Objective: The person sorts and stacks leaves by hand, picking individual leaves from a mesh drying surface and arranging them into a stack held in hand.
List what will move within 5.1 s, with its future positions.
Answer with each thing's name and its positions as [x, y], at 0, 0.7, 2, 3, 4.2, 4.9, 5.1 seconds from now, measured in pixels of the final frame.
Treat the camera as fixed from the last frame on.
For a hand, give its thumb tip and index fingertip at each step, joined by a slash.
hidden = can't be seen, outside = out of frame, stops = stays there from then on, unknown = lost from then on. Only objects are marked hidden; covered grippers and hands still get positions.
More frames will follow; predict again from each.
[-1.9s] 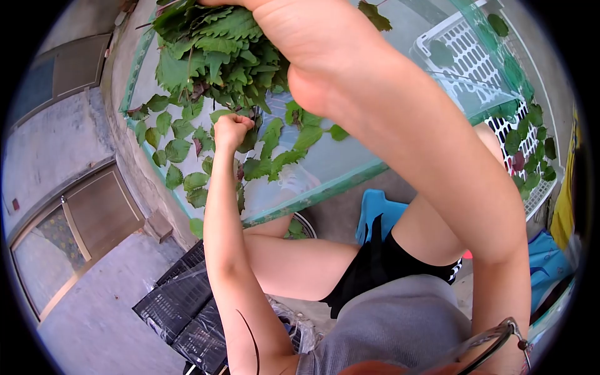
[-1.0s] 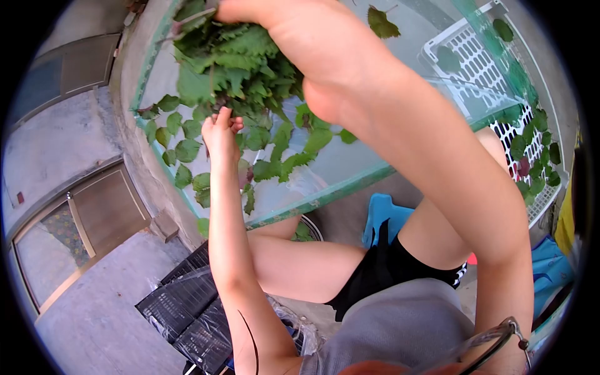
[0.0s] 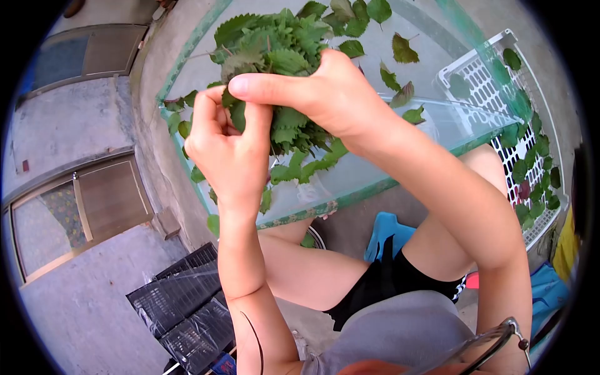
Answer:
stack of green leaves: [277, 75] [297, 80] [276, 125] [274, 122] [294, 4] [264, 27] [273, 25]
dark green leaf: [242, 98] [265, 51] hidden hidden hidden hidden hidden
small bright green leaf: hidden hidden [238, 138] [227, 140] [490, 91] [507, 115] [505, 113]
left hand: [258, 90]/[242, 100] [276, 131]/[271, 126] [244, 154]/[231, 155] [218, 163]/[214, 159] [447, 85]/[442, 83] [457, 110]/[464, 104] [455, 107]/[462, 103]
right hand: [246, 85]/[247, 81] [297, 29]/[279, 43] [264, 123]/[263, 116] [257, 105]/[260, 105] outside/[294, 8] [240, 15]/[250, 39] [262, 17]/[268, 41]

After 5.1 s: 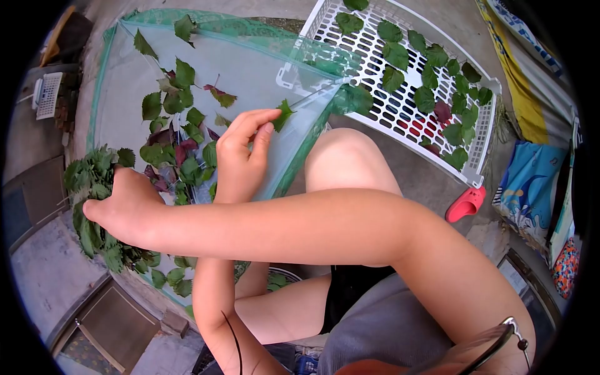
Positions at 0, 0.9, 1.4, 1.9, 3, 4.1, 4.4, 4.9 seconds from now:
stack of green leaves: [97, 202] [115, 206] [118, 196] [118, 204] [117, 211] [114, 212] [113, 208] [141, 238]
left hand: [271, 126]/[278, 114] [185, 223]/[182, 219] [166, 189]/[155, 188] [154, 203]/[157, 201] [159, 187]/[155, 189] [165, 203]/[164, 202] [142, 212]/[141, 210] [122, 291]/[121, 282]
right hand: [85, 213]/[105, 208] [83, 165]/[84, 175] [85, 162]/[87, 173] [87, 167]/[87, 180] [88, 173]/[89, 187] [82, 175]/[84, 187] [92, 186]/[101, 195] [133, 247]/[134, 227]

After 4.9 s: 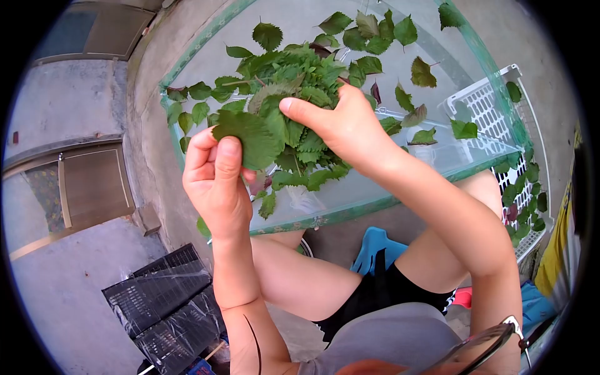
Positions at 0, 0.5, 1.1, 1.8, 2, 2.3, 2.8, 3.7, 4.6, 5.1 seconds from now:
stack of green leaves: [298, 108] [293, 126] [304, 115] [342, 59] [352, 46] [361, 46] [349, 50] [365, 50] stops
broad serrated green leaf: [247, 138] [275, 138] [284, 114] [324, 20] [338, 8] [348, 7] [329, 13] [348, 15] stops
left hand: [223, 139]/[227, 130] [264, 137]/[258, 130] [253, 123]/[247, 112] [294, 122]/[288, 121] [295, 111]/[286, 112] [284, 110]/[282, 112] [279, 118]/[276, 119] [289, 115]/[277, 108] [282, 112]/[281, 111] [270, 104]/[268, 106]
right hand: [289, 107]/[291, 92] [283, 117]/[282, 109] [301, 108]/[299, 106] [351, 16]/[341, 20] [367, 6]/[354, 16] outside/[363, 7] [360, 9]/[344, 17] [393, 9]/[373, 15] [388, 11]/[371, 17] [378, 3]/[360, 11]

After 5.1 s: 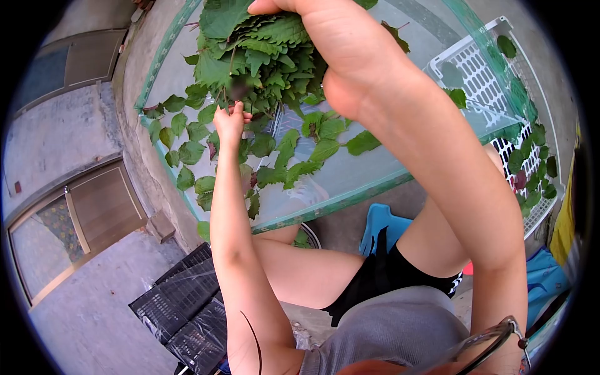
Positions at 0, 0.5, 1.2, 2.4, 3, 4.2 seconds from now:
left hand: [241, 102]/[239, 104] [232, 107]/[227, 109] [260, 101]/[255, 96] [262, 108]/[260, 112] [260, 111]/[257, 106] [262, 108]/[256, 104]
right hand: outside/[243, 3] outside/[251, 8] outside/[256, 11] outside/[254, 9] outside/[247, 9] outside/[255, 17]

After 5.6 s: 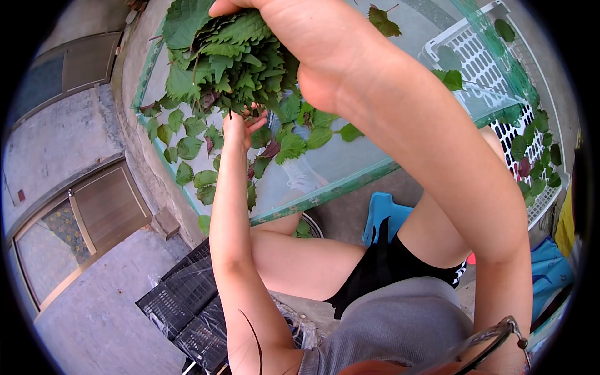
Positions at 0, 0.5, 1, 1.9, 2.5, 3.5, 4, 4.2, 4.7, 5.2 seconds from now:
stack of green leaves: [231, 56] [229, 59] [229, 58] [231, 58] [232, 58] [234, 69] [235, 69] [234, 73] [233, 80] [226, 78]
broad serrated green leaf: [186, 23] [184, 26] [184, 26] [185, 24] [186, 26] [187, 38] [187, 42] [188, 50] [184, 53] [179, 56]
left hand: [240, 102]/[249, 105] [243, 103]/[248, 103] [249, 109]/[243, 105] [250, 109]/[246, 107] [269, 119]/[261, 119] [286, 162]/[286, 136] [282, 161]/[287, 150] [282, 163]/[286, 153] [283, 160]/[283, 156] [298, 120]/[297, 117]
right hand: outside/[219, 17] outside/[211, 19] outside/[216, 25] outside/[213, 19] outside/[226, 16] outside/[218, 21] [219, 4]/[210, 25] [234, 3]/[221, 21] [214, 25]/[214, 33] [202, 20]/[200, 37]

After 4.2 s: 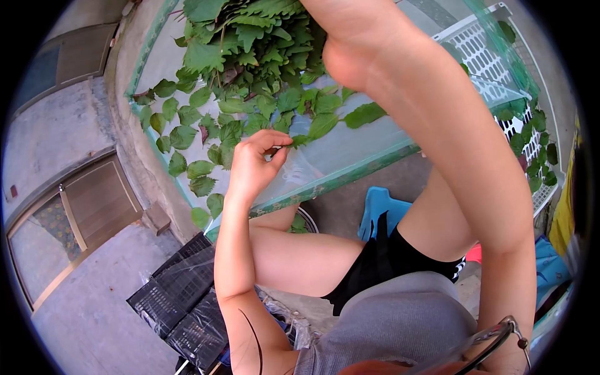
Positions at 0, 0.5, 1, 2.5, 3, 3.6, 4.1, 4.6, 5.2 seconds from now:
stack of green leaves: [251, 36] [245, 49] [239, 45] [249, 34] [244, 46] [251, 47] [251, 53] [258, 59] [270, 67]
broad serrated green leaf: [204, 7] [197, 13] [190, 18] outside [191, 16] hidden hidden hidden hidden
small dark withered leaf with stem: hidden hidden [281, 111] [273, 115] [269, 144] [294, 179] hidden hidden [343, 209]
left hand: [283, 150]/[287, 140] [283, 148]/[283, 144] [299, 107]/[298, 104] [273, 113]/[279, 112] [266, 146]/[272, 133] [293, 184]/[292, 167] [370, 224]/[362, 220] [363, 211]/[364, 207] [337, 199]/[341, 207]
right hand: outside outside outside/[215, 1] outside outside outside outside/[234, 2] outside outside/[232, 4]

